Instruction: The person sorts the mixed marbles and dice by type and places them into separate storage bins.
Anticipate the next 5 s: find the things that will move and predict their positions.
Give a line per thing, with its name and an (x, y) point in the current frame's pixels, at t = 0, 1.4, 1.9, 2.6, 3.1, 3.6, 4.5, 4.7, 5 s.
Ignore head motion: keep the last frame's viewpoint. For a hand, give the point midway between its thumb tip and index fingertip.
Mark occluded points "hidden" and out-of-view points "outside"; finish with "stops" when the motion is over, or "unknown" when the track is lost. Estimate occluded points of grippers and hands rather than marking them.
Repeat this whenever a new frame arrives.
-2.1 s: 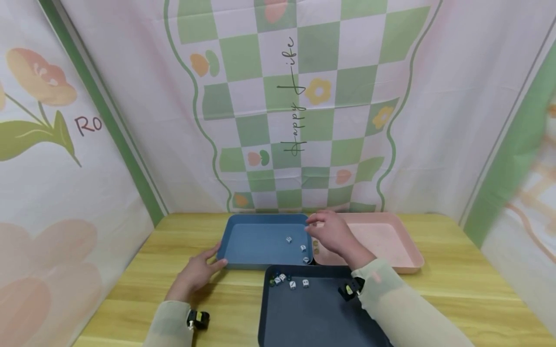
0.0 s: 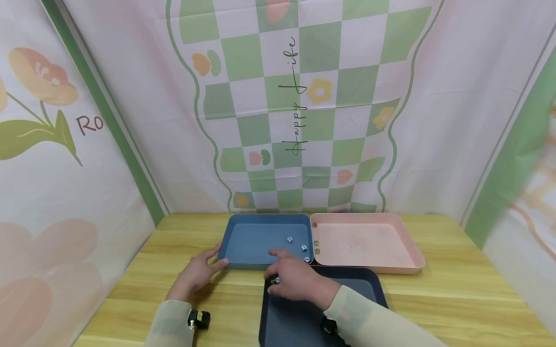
right hand: (278, 285) (283, 289) (284, 288) (284, 292) stops

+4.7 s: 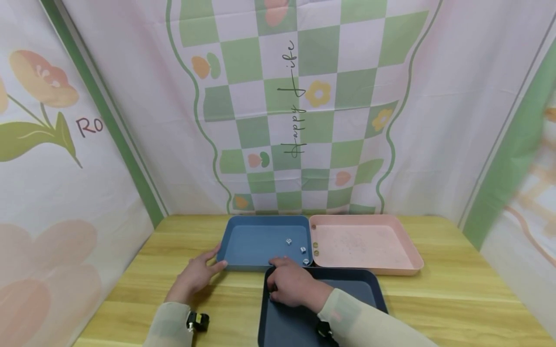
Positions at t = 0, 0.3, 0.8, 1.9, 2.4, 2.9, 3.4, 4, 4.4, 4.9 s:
yellow-green glass marble: hidden hidden hidden (286, 252) (302, 234) (318, 223) (326, 219) (328, 217) (328, 216) (317, 247)
right hand: (282, 297) (281, 296) (281, 297) (297, 255) (313, 235) (328, 222) (337, 217) (339, 216) stops

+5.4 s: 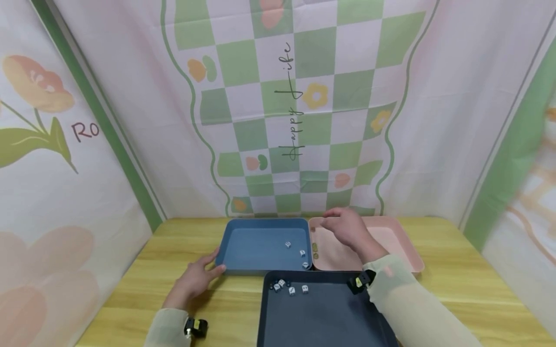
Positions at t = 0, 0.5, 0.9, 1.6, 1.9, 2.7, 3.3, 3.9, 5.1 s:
right hand: (333, 218) (326, 219) (320, 222) (305, 239) (300, 250) (302, 295) (302, 297) (303, 296) (299, 294)

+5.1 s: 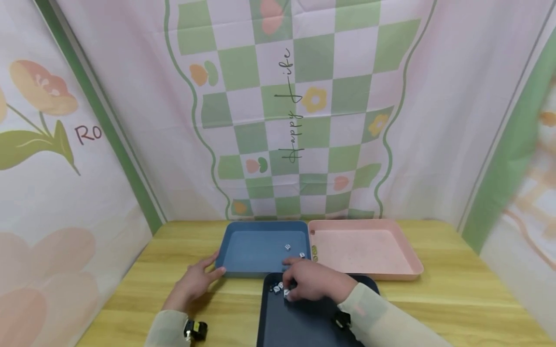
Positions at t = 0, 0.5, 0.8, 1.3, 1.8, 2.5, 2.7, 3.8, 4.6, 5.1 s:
white die: (287, 292) (284, 275) (288, 265) (300, 236) (299, 234) (278, 255) stops
right hand: (299, 295) (296, 278) (299, 268) (309, 239) (309, 234) (309, 231) (309, 233) (310, 255) (312, 288) (317, 291)

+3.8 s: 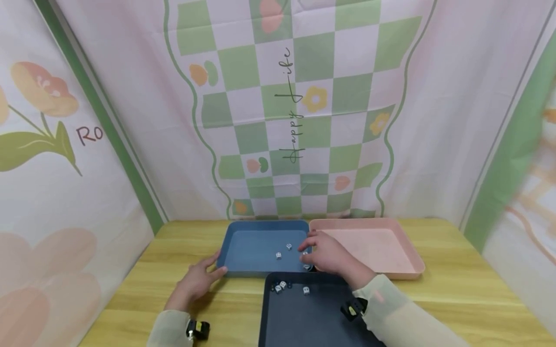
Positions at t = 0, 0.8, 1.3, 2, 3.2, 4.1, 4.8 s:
white die: (306, 289) (306, 289) (306, 289) (303, 292) (302, 294) (298, 286) (299, 242)
right hand: (311, 255) (313, 288) (318, 291) (315, 294) (312, 295) (308, 288) (311, 242)

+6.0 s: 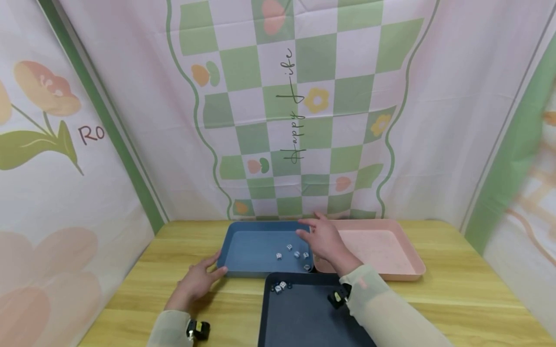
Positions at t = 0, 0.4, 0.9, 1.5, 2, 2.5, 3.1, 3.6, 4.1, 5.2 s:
right hand: (309, 226) (312, 224) (304, 234) (294, 252) (298, 283) (301, 290) (304, 289) (306, 288) (309, 292) (303, 288)

